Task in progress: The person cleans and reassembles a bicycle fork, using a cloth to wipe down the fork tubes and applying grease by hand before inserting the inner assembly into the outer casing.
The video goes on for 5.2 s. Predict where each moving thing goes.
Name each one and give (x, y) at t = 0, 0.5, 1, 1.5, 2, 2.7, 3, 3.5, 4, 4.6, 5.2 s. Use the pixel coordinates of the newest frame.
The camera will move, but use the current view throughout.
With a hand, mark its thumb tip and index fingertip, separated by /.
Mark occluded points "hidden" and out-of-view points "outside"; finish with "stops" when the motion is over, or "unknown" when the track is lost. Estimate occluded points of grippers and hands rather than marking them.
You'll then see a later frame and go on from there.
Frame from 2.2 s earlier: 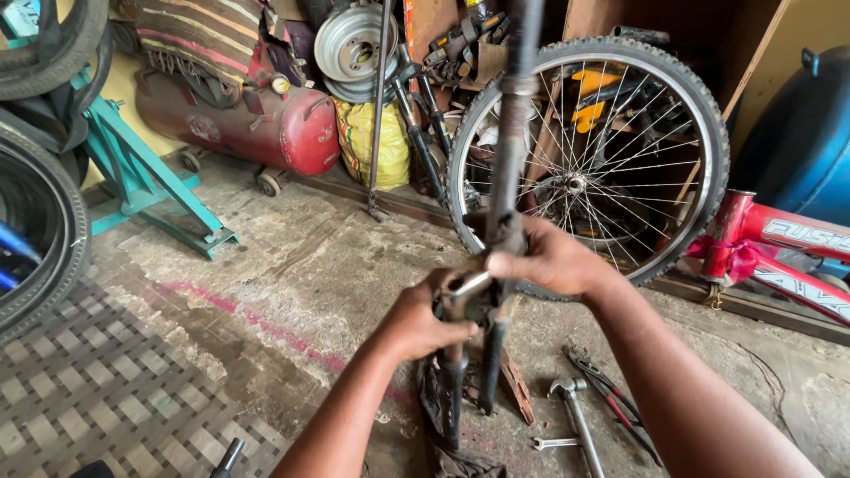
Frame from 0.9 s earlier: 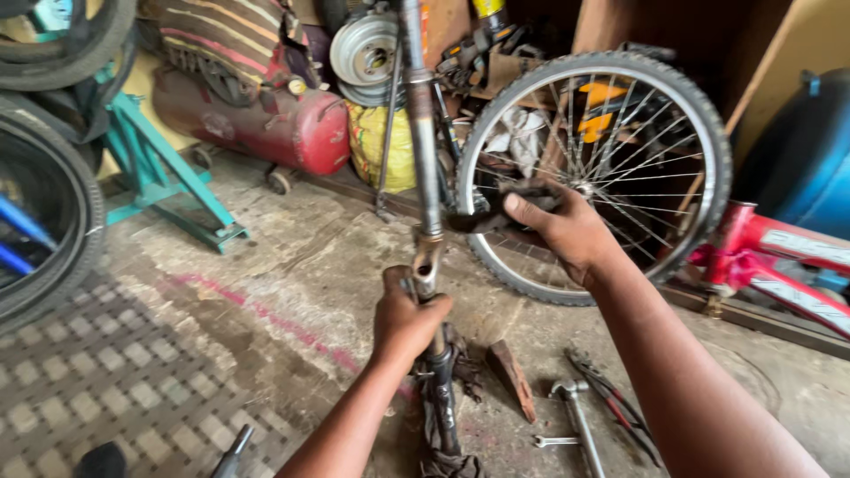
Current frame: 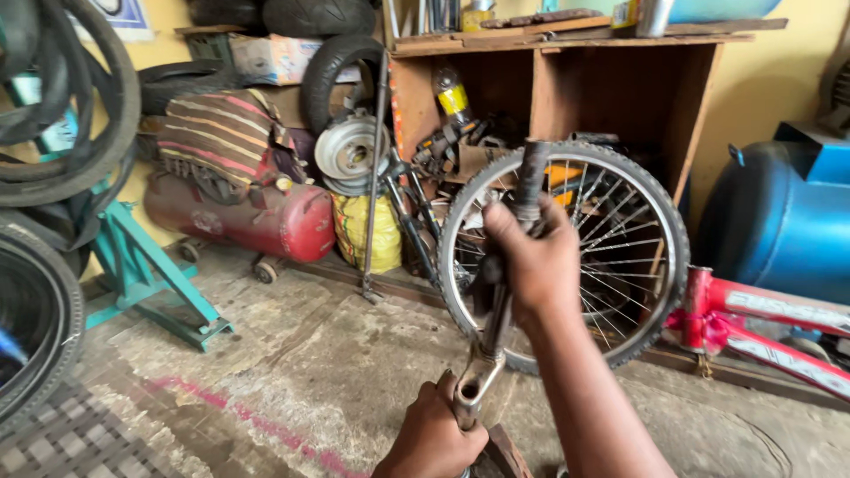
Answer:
bicycle suspension fork: (478, 376) (457, 369) (433, 356) (411, 328) (432, 348) (426, 346) (437, 333) (376, 283) (360, 388) (387, 428) (419, 460)
small dark greasy rag: (494, 266) (474, 319) (468, 305) (469, 350) (404, 359) (458, 375) (481, 366) (481, 385) outside stops
large grey-brown cloth: outside outside outside outside outside outside outside outside outside (439, 425) (387, 275)
left hand: (476, 421)/(462, 385) (470, 415)/(449, 369) (393, 336)/(424, 342) (372, 330)/(407, 342) (376, 336)/(424, 347) (412, 353)/(417, 353) (428, 353)/(426, 349) (381, 337)/(365, 331) (332, 427)/(310, 382) (368, 464)/(349, 449) (396, 336)/(429, 357)
right hand: (487, 213)/(505, 217) (434, 335)/(461, 317) (463, 298)/(469, 289) (486, 341)/(483, 331) (417, 367)/(413, 358) (490, 333)/(465, 348) (464, 331)/(465, 339) (465, 370)/(471, 377) outside (472, 439)/(472, 414) (454, 216)/(451, 192)

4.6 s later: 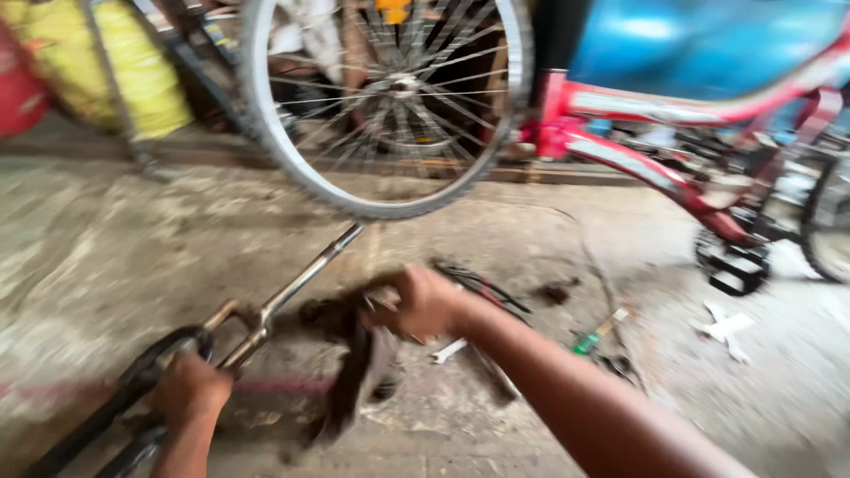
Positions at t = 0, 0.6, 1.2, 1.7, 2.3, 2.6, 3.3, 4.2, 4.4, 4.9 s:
bicycle suspension fork: (243, 332) (306, 367) (306, 367) (306, 367) (306, 367) (306, 367) (306, 367) (306, 367) (306, 367) (255, 343)
large grey-brown cloth: (356, 358) hidden hidden (655, 185) (621, 252) hidden hidden hidden (330, 371) (228, 305)
left hand: (233, 376)/(199, 371) (215, 226)/(276, 240) (272, 187)/(323, 154) (280, 214)/(334, 208) (201, 196)/(263, 180) (13, 238)/(122, 142) (203, 224)/(274, 183) (350, 249)/(356, 229) (278, 303)/(234, 276) (264, 397)/(183, 346)
right hand: (368, 321)/(358, 293) outside (281, 203)/(270, 192) (336, 226)/(332, 223) (303, 225)/(282, 219) (387, 181)/(346, 188) (315, 301)/(295, 249) (361, 174)/(350, 155) (328, 220)/(335, 223) (285, 294)/(291, 269)

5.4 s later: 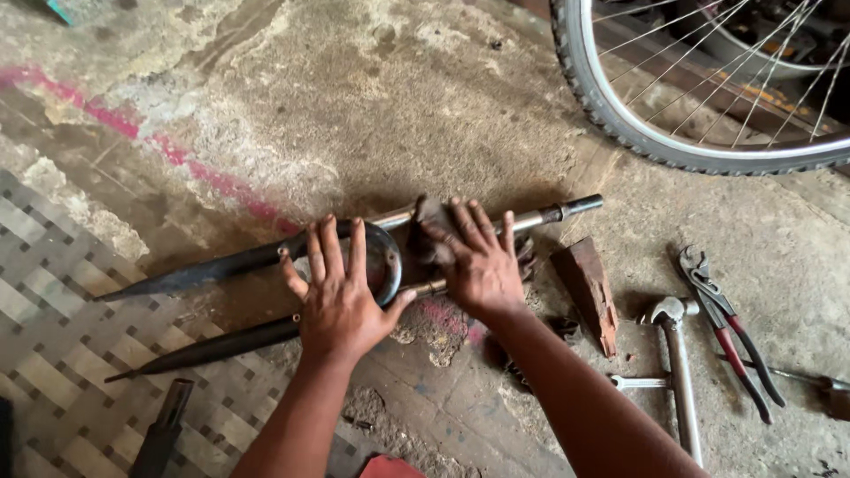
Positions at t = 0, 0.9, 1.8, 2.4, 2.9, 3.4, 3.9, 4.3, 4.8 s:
bicycle suspension fork: (432, 246) (429, 240) (460, 282) (808, 477) outside outside outside (804, 458) hidden
large grey-brown cloth: (445, 228) (468, 221) (502, 266) outside outside outside outside outside hidden
left hand: (411, 294)/(352, 222) (419, 303)/(359, 212) (418, 326)/(335, 238) outside/(509, 357) outside/(601, 403) outside/(558, 466) outside/(523, 462) (639, 459)/(517, 375) (767, 477)/(623, 396)
right hand: (450, 249)/(441, 221) (468, 260)/(467, 215) (506, 272)/(495, 237) outside outside outside unknown

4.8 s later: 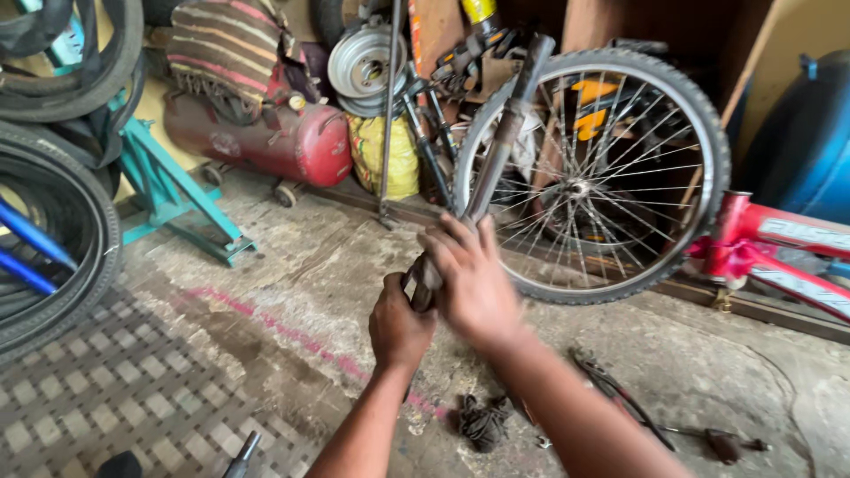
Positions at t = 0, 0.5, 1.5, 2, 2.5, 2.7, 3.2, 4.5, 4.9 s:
bicycle suspension fork: (432, 270) (369, 265) (381, 275) (378, 280) (415, 311) (431, 305) (416, 305) (475, 278) (451, 272)
large grey-brown cloth: (436, 266) (420, 348) (405, 299) (414, 230) (471, 247) (481, 221) (476, 227) (487, 246) (454, 265)
left hand: (437, 292)/(404, 280) (380, 305)/(350, 295) (392, 327)/(359, 297) (390, 328)/(359, 301) (404, 370)/(396, 322) (437, 350)/(401, 320) (424, 352)/(407, 316) (473, 328)/(446, 309) (464, 292)/(432, 287)
right hand: (445, 257)/(435, 223) (427, 285)/(424, 266) (394, 254)/(385, 262) (466, 186)/(424, 180) (455, 191)/(447, 173) (449, 160)/(456, 157) (449, 192)/(456, 188) (456, 237)/(467, 243) (459, 278)/(467, 239)

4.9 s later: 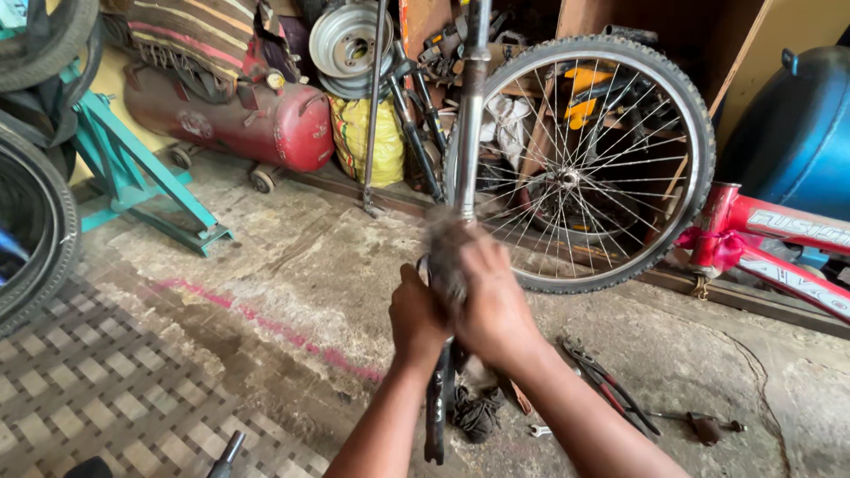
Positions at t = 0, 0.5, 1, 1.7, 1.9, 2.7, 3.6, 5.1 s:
bicycle suspension fork: (445, 266) (453, 263) (474, 263) (482, 282) (486, 275) (443, 260) (420, 273) (379, 281)
large grey-brown cloth: (449, 259) (470, 289) (500, 292) (510, 330) (530, 348) (469, 345) (467, 192) (374, 387)
left hand: (458, 286)/(423, 280) (455, 280)/(424, 275) (465, 312)/(446, 281) (465, 336)/(464, 298) (467, 326)/(460, 295) (433, 245)/(433, 206) (428, 188)/(424, 189) (377, 142)/(373, 153)
right hand: (454, 272)/(463, 231) (462, 269)/(453, 239) (494, 234)/(513, 205) (514, 288)/(489, 246) (483, 256)/(488, 246) (432, 262)/(460, 241) (439, 198)/(441, 187) (369, 397)/(352, 346)

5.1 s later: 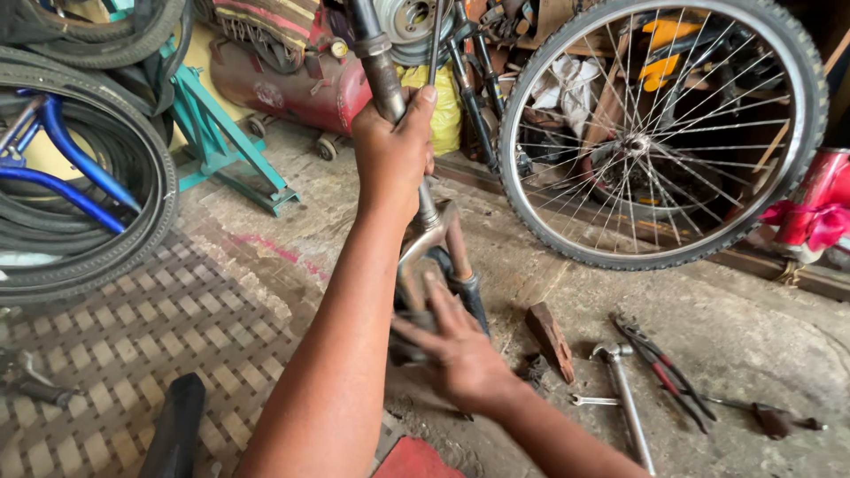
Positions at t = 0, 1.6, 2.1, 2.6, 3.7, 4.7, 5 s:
bicycle suspension fork: (428, 236) (422, 190) (407, 183) (392, 177) (431, 239) (478, 241) (492, 243)
large grey-brown cloth: (418, 339) (425, 209) (456, 56) (465, 118) (441, 303) (517, 317) (513, 292)
left hand: (431, 92)/(427, 105) (378, 148)/(421, 152) unknown
right hand: (413, 348)/(399, 298) (430, 200)/(424, 162) outside (484, 5)/(463, 21) (432, 226)/(450, 197) (522, 259)/(510, 229) (514, 206)/(507, 196)

